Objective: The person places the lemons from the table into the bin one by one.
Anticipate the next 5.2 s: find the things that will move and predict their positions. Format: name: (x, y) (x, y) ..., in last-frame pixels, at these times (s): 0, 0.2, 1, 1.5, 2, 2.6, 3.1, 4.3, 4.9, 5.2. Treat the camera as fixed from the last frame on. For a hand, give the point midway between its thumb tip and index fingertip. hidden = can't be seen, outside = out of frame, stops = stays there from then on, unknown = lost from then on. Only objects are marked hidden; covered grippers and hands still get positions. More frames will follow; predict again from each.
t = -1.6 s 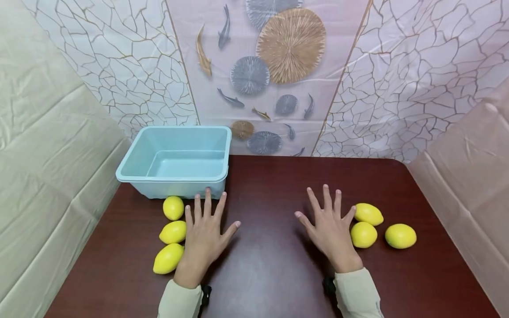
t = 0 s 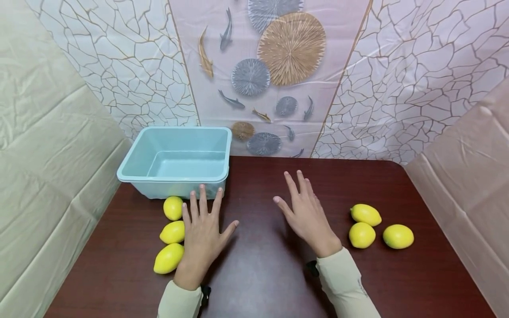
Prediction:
right hand: (284, 184) (277, 182) (255, 171) (244, 164) (235, 159) (231, 159) (230, 161) (230, 162) (231, 163) (235, 163)

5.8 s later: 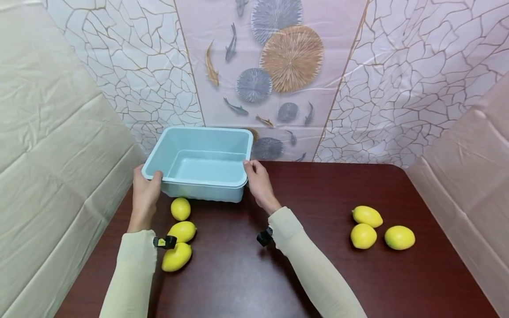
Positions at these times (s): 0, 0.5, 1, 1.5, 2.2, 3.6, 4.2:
light blue plastic bin: (200, 163) (214, 163) (229, 168) (240, 175) (262, 186) (271, 203) (272, 209)
left hand: (159, 168) (173, 166) (188, 171) (197, 175) (213, 183) (218, 192) (220, 199)
right hand: (250, 166) (265, 163) (281, 165) (295, 172) (320, 185) (326, 206) (327, 210)

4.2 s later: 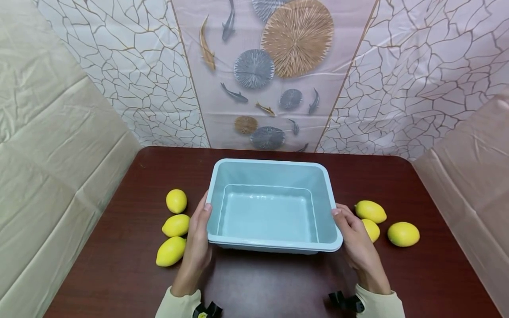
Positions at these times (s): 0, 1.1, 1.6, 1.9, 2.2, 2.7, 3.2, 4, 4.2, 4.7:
right hand: (331, 207) (336, 211) (334, 213) (332, 210) (333, 211) (343, 196) (337, 174) (332, 181) stops

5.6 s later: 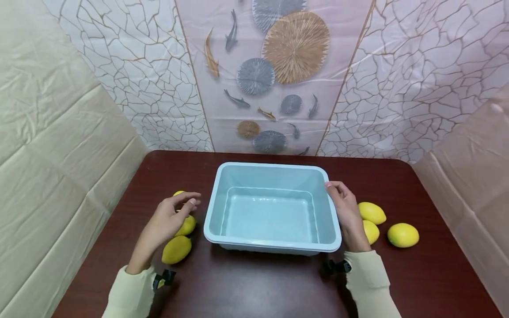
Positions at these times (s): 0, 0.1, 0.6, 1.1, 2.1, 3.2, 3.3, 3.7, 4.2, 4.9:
yellow lemon: (181, 200) (181, 200) (181, 200) (181, 200) (188, 199) (182, 195) (183, 193) (186, 193) (189, 188) (197, 177)
left hand: (205, 199) (202, 199) (190, 200) (192, 202) (199, 198) (190, 194) (192, 193) (199, 192) (202, 186) (210, 175)

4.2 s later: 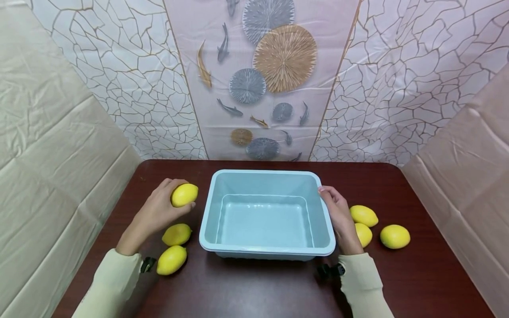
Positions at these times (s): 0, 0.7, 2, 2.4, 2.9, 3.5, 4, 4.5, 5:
yellow lemon: (184, 195) (191, 184) (219, 186) (224, 189) (230, 192) (242, 204) (250, 217) (246, 229) (242, 232)
left hand: (196, 193) (204, 182) (230, 187) (236, 190) (242, 195) (251, 207) (256, 220) (253, 230) (249, 234)

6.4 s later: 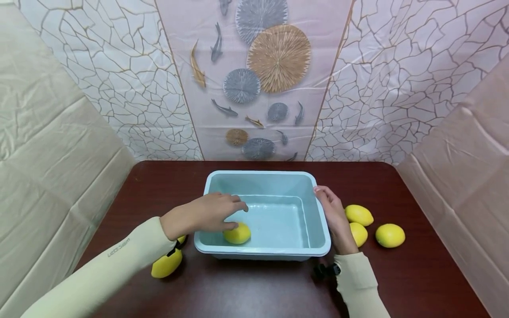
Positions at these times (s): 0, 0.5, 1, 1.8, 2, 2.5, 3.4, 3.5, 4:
left hand: (248, 219) (239, 216) (227, 215) (208, 207) (202, 205) (199, 216) (194, 229) stops

